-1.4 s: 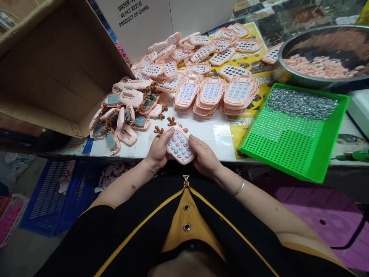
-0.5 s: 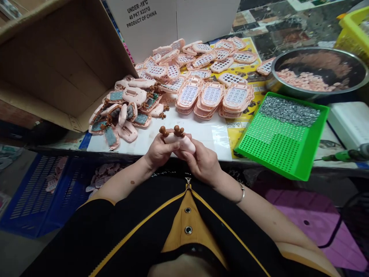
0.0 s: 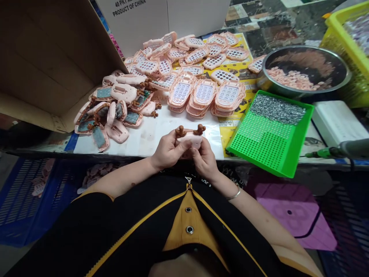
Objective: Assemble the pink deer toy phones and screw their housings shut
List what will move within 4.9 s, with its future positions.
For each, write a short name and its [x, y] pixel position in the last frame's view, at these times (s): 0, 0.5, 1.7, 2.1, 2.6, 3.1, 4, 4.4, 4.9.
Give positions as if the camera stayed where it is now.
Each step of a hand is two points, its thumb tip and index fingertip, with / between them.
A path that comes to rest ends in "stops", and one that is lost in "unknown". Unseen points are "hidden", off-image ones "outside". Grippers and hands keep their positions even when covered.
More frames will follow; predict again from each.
pink deer toy phone: [190, 141] [198, 128] [182, 135] [177, 134] [175, 124] [172, 127] [212, 140] [215, 139] [216, 139]
electric screwdriver: [349, 150] [349, 150] [349, 150] [349, 150] [349, 150] [349, 150] [349, 150] outside outside
left hand: [194, 140]/[194, 130] [196, 131]/[199, 123] [181, 139]/[183, 132] [172, 140]/[174, 130] [177, 122]/[181, 120] [165, 114]/[169, 112] [218, 135]/[221, 132] [224, 133]/[224, 131] [226, 134]/[226, 132]
right hand: [190, 148]/[189, 137] [202, 136]/[201, 126] [181, 136]/[187, 130] [182, 134]/[189, 130] [186, 134]/[187, 126] [169, 143]/[174, 147] unknown

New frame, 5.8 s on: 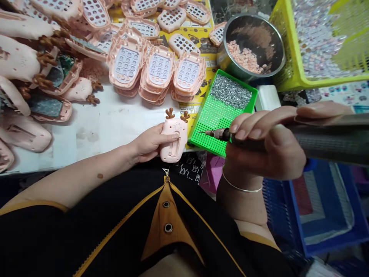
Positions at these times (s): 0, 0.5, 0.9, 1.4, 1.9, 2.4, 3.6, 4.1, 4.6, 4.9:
electric screwdriver: [311, 137] [283, 123] [275, 111] [335, 127] [325, 107] [316, 129] [320, 132] [332, 127] [343, 123] [349, 120]
left hand: [183, 138]/[183, 131] [182, 139]/[185, 131] [182, 138]/[183, 131] [182, 137]/[183, 130] [183, 137]/[183, 130] [183, 141]/[184, 135] [182, 140]/[183, 135] [183, 143]/[180, 139] [182, 141]/[180, 135] [180, 131]/[179, 118]
right hand: [284, 131]/[280, 126] [225, 126]/[220, 103] [201, 120]/[211, 117] [272, 118]/[277, 107] [255, 108]/[268, 99] [268, 116]/[263, 123] [246, 129]/[258, 115] unknown

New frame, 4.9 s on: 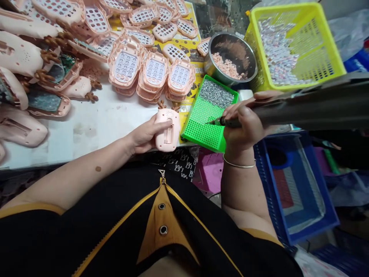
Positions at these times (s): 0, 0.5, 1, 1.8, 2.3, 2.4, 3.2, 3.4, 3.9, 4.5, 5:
electric screwdriver: [297, 108] [288, 99] [287, 97] [251, 144] [243, 145] [241, 144] [238, 141] [232, 139] [261, 144] [282, 97] [272, 131]
right hand: [243, 107]/[257, 98] [232, 108]/[240, 99] [228, 107]/[236, 99] [208, 139]/[214, 141] [216, 142]/[213, 151] [220, 142]/[218, 146] [207, 141]/[209, 144] [192, 144]/[204, 143] [216, 144]/[225, 136] [231, 105]/[238, 97] [239, 123]/[236, 125]

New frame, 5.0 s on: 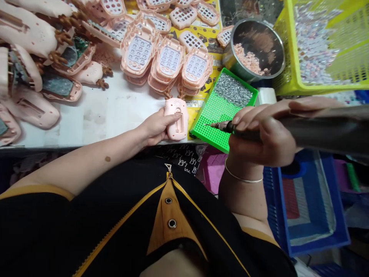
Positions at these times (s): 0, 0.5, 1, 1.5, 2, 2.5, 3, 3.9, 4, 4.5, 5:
pink deer toy phone: [176, 119] [176, 120] [176, 119] [175, 120] [153, 125] [102, 136] [78, 146] hidden hidden hidden hidden
electric screwdriver: [311, 129] [253, 153] [248, 144] [326, 131] [261, 143] stops
pink antlered back housing with circuit board: [6, 126] [6, 126] [6, 126] [6, 126] [6, 126] [6, 126] [6, 126] [4, 128] outside [64, 131] [77, 125]
pink front housing with keypad: [140, 52] [140, 52] [140, 52] [140, 52] [140, 52] [140, 52] [140, 52] [140, 52] [140, 52] [140, 52] [137, 59]
left hand: [182, 115]/[182, 110] [183, 118]/[182, 112] [183, 118]/[183, 112] [183, 118]/[183, 111] [145, 126]/[159, 119] [84, 146]/[106, 128] [55, 151]/[76, 135] [40, 132]/outside [26, 138]/outside [87, 146]/[41, 100] [41, 97]/[99, 106]
right hand: [261, 120]/[254, 123] [200, 142]/[209, 135] [177, 141]/[193, 134] [279, 115]/[287, 109] unknown

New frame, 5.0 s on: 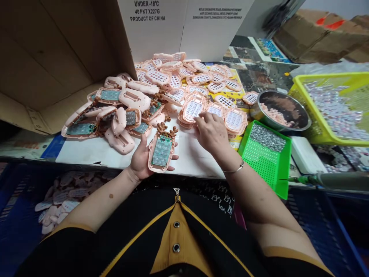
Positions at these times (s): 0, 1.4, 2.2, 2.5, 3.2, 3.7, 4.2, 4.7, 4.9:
pink antlered back housing with circuit board: [161, 152] [174, 159] [179, 146] [178, 147] [176, 159] [189, 156] [186, 159] [191, 158] [192, 158]
pink front housing with keypad: [193, 109] [189, 154] [178, 145] [178, 146] [174, 156] [186, 152] [183, 154] [188, 154] [189, 155]
left hand: [150, 132]/[173, 140] [168, 145]/[181, 150] [191, 153]/[180, 136] [191, 157]/[180, 138] [188, 157]/[182, 150] [196, 161]/[188, 149] [187, 163]/[187, 151] [198, 162]/[197, 152] [198, 161]/[198, 154]
right hand: [194, 124]/[191, 125] [204, 162]/[184, 151] [175, 167]/[176, 142] [174, 170]/[175, 143] [178, 172]/[173, 163] [188, 163]/[182, 152] [194, 162]/[195, 146] [199, 156]/[197, 157] [204, 156]/[199, 157]

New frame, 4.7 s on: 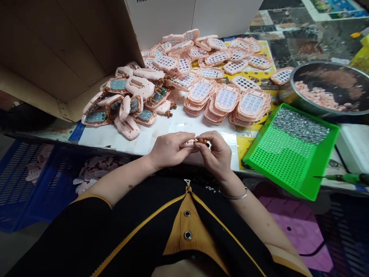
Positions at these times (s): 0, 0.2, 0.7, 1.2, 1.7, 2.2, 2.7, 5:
electric screwdriver: [354, 178] [354, 178] [354, 178] [354, 178] [354, 178] [354, 178] outside hidden
pink antlered back housing with circuit board: [189, 144] [191, 144] [191, 141] [185, 143] [178, 125] [191, 135] [233, 144] [235, 149]
pink front housing with keypad: [189, 142] [191, 142] [191, 139] [185, 141] [181, 123] [194, 133] [233, 144] [235, 149]
left hand: [197, 149]/[198, 139] [197, 148]/[199, 141] [188, 146]/[189, 139] [176, 148]/[177, 139] [176, 125]/[180, 122] [195, 135]/[200, 130] [240, 139]/[242, 135] [248, 145]/[248, 144]
right hand: [196, 142]/[196, 143] [202, 142]/[200, 143] [191, 142]/[198, 139] [194, 143]/[201, 139] [177, 141]/[181, 144] [190, 145]/[200, 150] outside/[350, 163] unknown

